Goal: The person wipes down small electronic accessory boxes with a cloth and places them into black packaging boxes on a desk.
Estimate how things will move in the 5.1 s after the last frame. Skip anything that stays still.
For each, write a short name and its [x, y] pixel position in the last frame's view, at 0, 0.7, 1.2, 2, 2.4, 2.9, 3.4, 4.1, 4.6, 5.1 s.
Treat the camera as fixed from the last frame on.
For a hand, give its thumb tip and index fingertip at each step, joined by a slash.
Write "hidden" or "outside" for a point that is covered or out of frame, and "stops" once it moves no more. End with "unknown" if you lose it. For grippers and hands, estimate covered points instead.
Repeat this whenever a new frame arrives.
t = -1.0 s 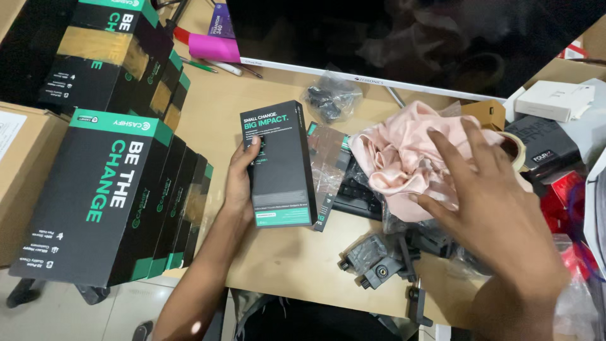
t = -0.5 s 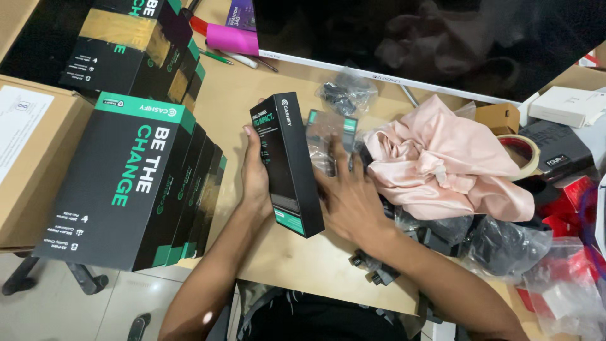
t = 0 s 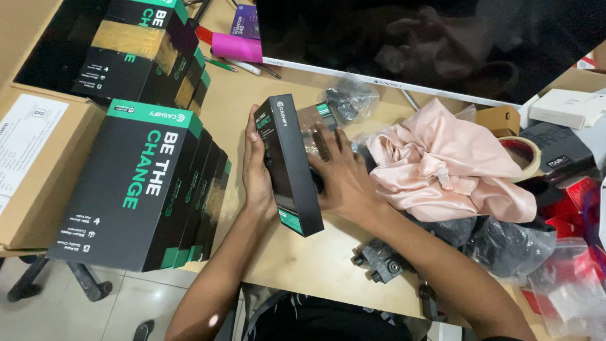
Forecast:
black Cashify box: [288, 165] [273, 182] [280, 181] [270, 187] [271, 147] [218, 111] [226, 140] hidden hidden hidden
black box with brown tape: [324, 142] [304, 173] [307, 172] [301, 176] [310, 135] [242, 96] [230, 92] [216, 81] [208, 91] [207, 94]
left hand: [249, 129]/[255, 107] [265, 160]/[281, 154] [265, 154]/[279, 143] [270, 158]/[284, 148] [270, 181]/[279, 147] [243, 161]/[262, 147] [248, 161]/[229, 137] [253, 156]/[232, 135] [268, 159]/[225, 137] [255, 153]/[223, 132]
right hand: [313, 198]/[308, 159] [306, 209]/[312, 153] [312, 208]/[316, 152] [298, 236]/[308, 160] [301, 208]/[314, 126] [241, 149]/[225, 90] [250, 141]/[219, 103] [235, 126]/[212, 81] [237, 142]/[212, 102] [230, 80]/[241, 48]

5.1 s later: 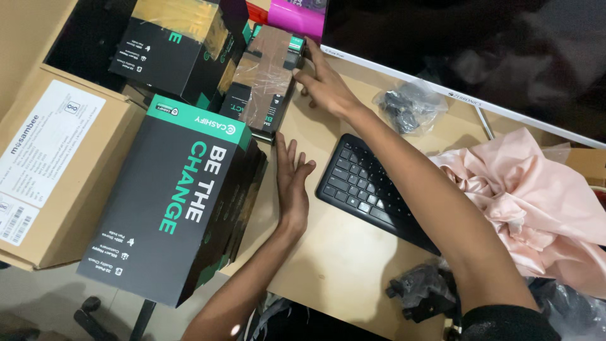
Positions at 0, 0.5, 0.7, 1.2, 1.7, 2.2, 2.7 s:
black box with brown tape: [262, 81] [262, 91] [262, 96] [260, 96] [267, 97] stops
pink satin cloth: [526, 208] [526, 208] [526, 208] [526, 208] [526, 208] [523, 216] [524, 243]
left hand: [311, 165]/[278, 132] [307, 164]/[281, 135] [306, 164]/[280, 136] [311, 169]/[285, 139] [353, 193]/[341, 153] [384, 205]/[386, 170] [392, 204]/[398, 187]
right hand: [297, 76]/[313, 39] [288, 77]/[307, 52] [287, 85]/[308, 57] [281, 45]/[282, 28] [326, 111]/[331, 89] [470, 201]/[502, 160] [494, 225]/[510, 203]

